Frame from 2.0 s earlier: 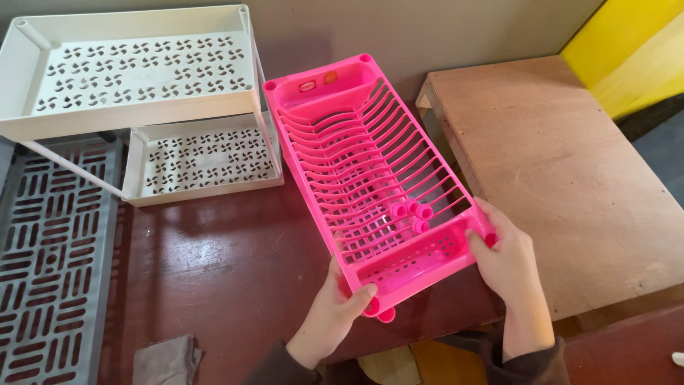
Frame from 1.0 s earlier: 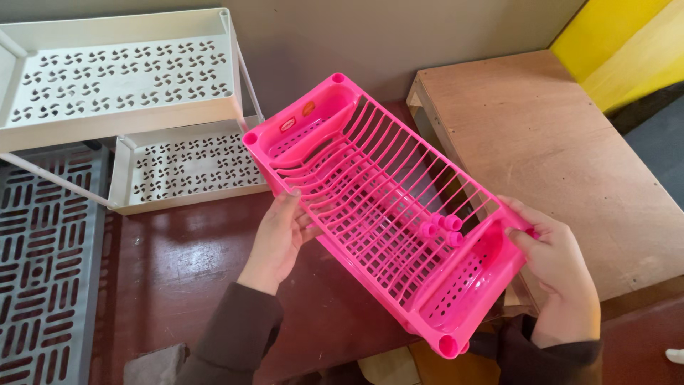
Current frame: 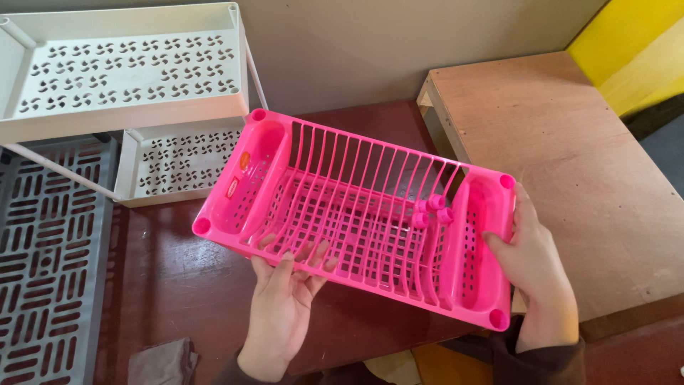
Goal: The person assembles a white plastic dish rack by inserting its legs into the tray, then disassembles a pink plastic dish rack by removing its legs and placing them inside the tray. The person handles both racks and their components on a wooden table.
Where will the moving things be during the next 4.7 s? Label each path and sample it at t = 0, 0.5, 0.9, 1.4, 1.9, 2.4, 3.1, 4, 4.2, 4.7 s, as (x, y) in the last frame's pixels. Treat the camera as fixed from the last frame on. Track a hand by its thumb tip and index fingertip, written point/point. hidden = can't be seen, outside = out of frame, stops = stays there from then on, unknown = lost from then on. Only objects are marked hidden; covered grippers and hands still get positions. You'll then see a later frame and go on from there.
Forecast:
pink slatted dish rack tray: (358, 214) (374, 207) (368, 208) (352, 199) (354, 202) (355, 197) stops
pink lattice basket tray: (347, 230) (358, 232) (346, 235) (336, 226) (338, 229) (338, 223) (339, 218) stops
left hand: (288, 255)/(277, 230) (216, 258)/(182, 250) (214, 255)/(227, 247) (197, 278)/(209, 243) (211, 277)/(236, 235) (198, 180)/(215, 156) (237, 182)/(225, 147) (214, 161)/(232, 148) (215, 167)/(217, 148) (214, 167)/(217, 146)
right hand: (486, 234)/(516, 180) (490, 210)/(512, 172) (497, 240)/(512, 195) (479, 194)/(488, 163) (482, 195)/(489, 159) (483, 194)/(491, 158) (486, 195)/(495, 159) (492, 191)/(502, 153) stops

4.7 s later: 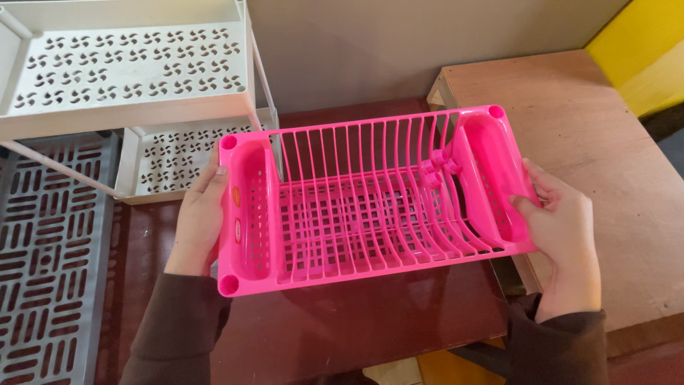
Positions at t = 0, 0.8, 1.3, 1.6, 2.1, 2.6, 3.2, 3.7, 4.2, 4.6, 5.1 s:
pink slatted dish rack tray: (370, 198) (364, 201) (349, 191) (298, 192) (202, 233) (175, 253) (155, 275) (161, 286) (170, 294) (193, 286) (203, 304)
pink lattice basket tray: (355, 222) (350, 231) (350, 234) (353, 248) (353, 248) (375, 249) (395, 236) stops
pink tube leg: hidden hidden hidden (488, 253) (504, 256) (517, 265) stops
small translucent plastic bag: (158, 376) (158, 376) (158, 376) (158, 376) (158, 376) (158, 376) (158, 376) hidden hidden hidden (140, 337)
left hand: (223, 169)/(226, 146) (213, 173)/(216, 150) (195, 197)/(219, 175) (136, 241)/(164, 219) (19, 312)/(59, 280) outside/(41, 304) (10, 384)/(54, 340) outside/(90, 351) outside/(135, 358) outside/(153, 351) (126, 344)/(119, 326)
right hand: (513, 198)/(525, 159) (512, 196)/(524, 156) (506, 189)/(517, 156) (513, 198)/(496, 187) (534, 243)/(522, 223) (333, 309)/(333, 280) (350, 298)/(344, 277) (274, 301)/(265, 281) (218, 314)/(240, 267) (241, 301)/(255, 250) (261, 305)/(269, 253)

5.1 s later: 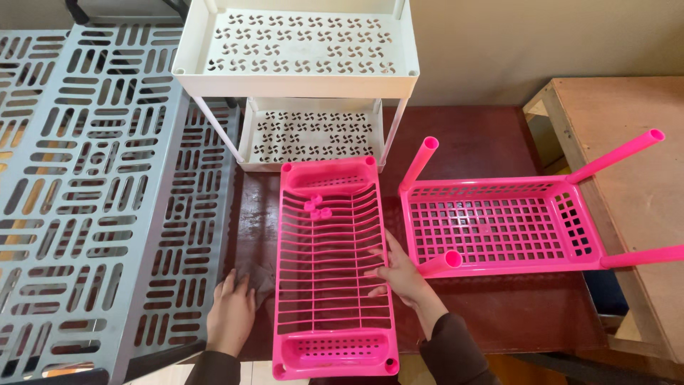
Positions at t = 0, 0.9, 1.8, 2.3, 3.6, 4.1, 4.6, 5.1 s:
pink lattice basket tray: (497, 226) (497, 226) (480, 238) stops
pink tube leg: (437, 264) (437, 264) (419, 273) (414, 272) (422, 272) (417, 279) (418, 279) (412, 275)
left hand: (252, 290)/(246, 274) (337, 280)/(316, 245) (423, 281)/(420, 259) (408, 280)/(409, 260) (421, 281)/(422, 259) (415, 286)/(422, 270) (414, 286)/(426, 271) (434, 269)/(424, 280)
right hand: (377, 272)/(383, 227) (414, 300)/(412, 287) (440, 290)/(437, 276) (438, 286)/(433, 278) stops

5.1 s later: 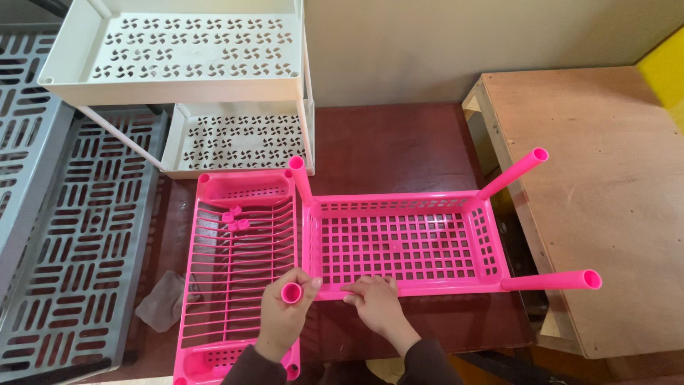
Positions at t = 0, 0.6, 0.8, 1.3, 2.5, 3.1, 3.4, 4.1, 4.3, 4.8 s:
pink tube leg: (295, 292) (286, 262) (257, 268) (244, 276) (273, 271) stops
pink tube leg: (302, 182) (302, 182) (302, 182) (302, 182) (303, 182) (303, 184) (301, 182) (302, 186) (292, 189) (254, 269)
left hand: (321, 285)/(311, 296) (293, 262)/(277, 249) (242, 252)/(230, 235) (247, 254)/(243, 236) (306, 182)/(301, 166) (303, 184)/(308, 168) (308, 182)/(295, 178) (308, 186)/(299, 174) (296, 189)/(298, 173) (258, 231)/(249, 220)
right hand: (346, 298)/(344, 292) (345, 298)/(344, 292) (344, 298)/(343, 292) (344, 299)/(345, 289) (303, 274)/(313, 242) stops

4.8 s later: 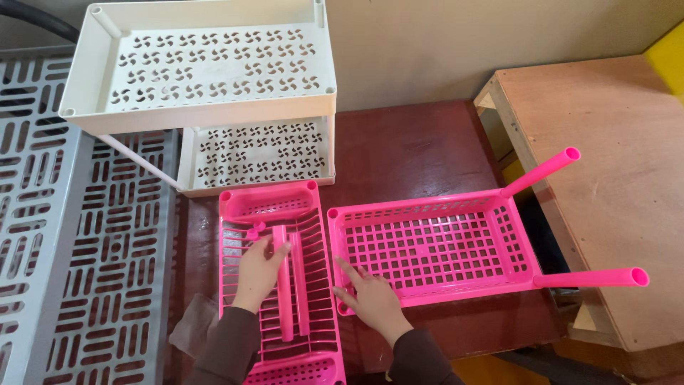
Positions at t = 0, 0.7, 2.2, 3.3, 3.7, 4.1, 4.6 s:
pink tube leg: (591, 279) (591, 279) (599, 274) (599, 268) (598, 266) (609, 266) (438, 270)
left hand: (288, 245)/(276, 233) (343, 301)/(338, 267) (439, 304)/(437, 288) (436, 303)/(437, 287) (436, 303)/(436, 287) (437, 302)/(437, 285) (403, 278)/(400, 257)
right hand: (334, 289)/(339, 254) (342, 284)/(343, 261) (562, 277)/(573, 270) (561, 270)/(576, 262) (559, 269)/(575, 258) (569, 265)/(590, 259) (426, 273)/(427, 252)

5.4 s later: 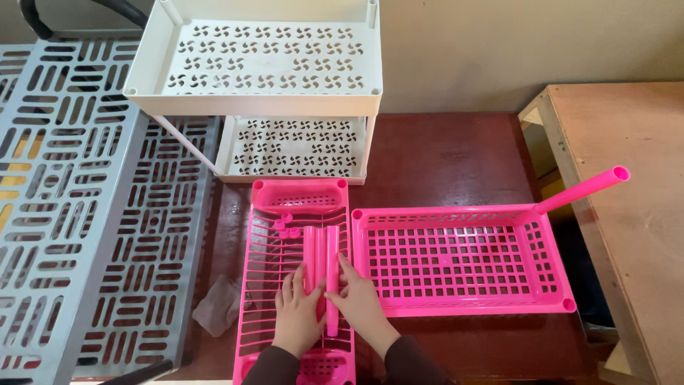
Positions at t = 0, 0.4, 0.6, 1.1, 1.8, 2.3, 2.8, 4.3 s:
pink tube leg: (332, 280) (330, 278) (326, 277) (332, 262) stops
left hand: (322, 316)/(325, 275) (318, 310)/(311, 267) (317, 311)/(310, 268) (357, 305)/(349, 264) (433, 317)/(426, 300) (426, 316)/(414, 302) (426, 317)/(413, 303) (424, 314)/(409, 300)
right hand: (328, 295)/(341, 252) (326, 295)/(333, 262) (320, 290)/(327, 260) (396, 252)/(399, 247) (562, 208)/(590, 199) (569, 199)/(581, 185) (553, 196)/(583, 201) (557, 196)/(566, 188)

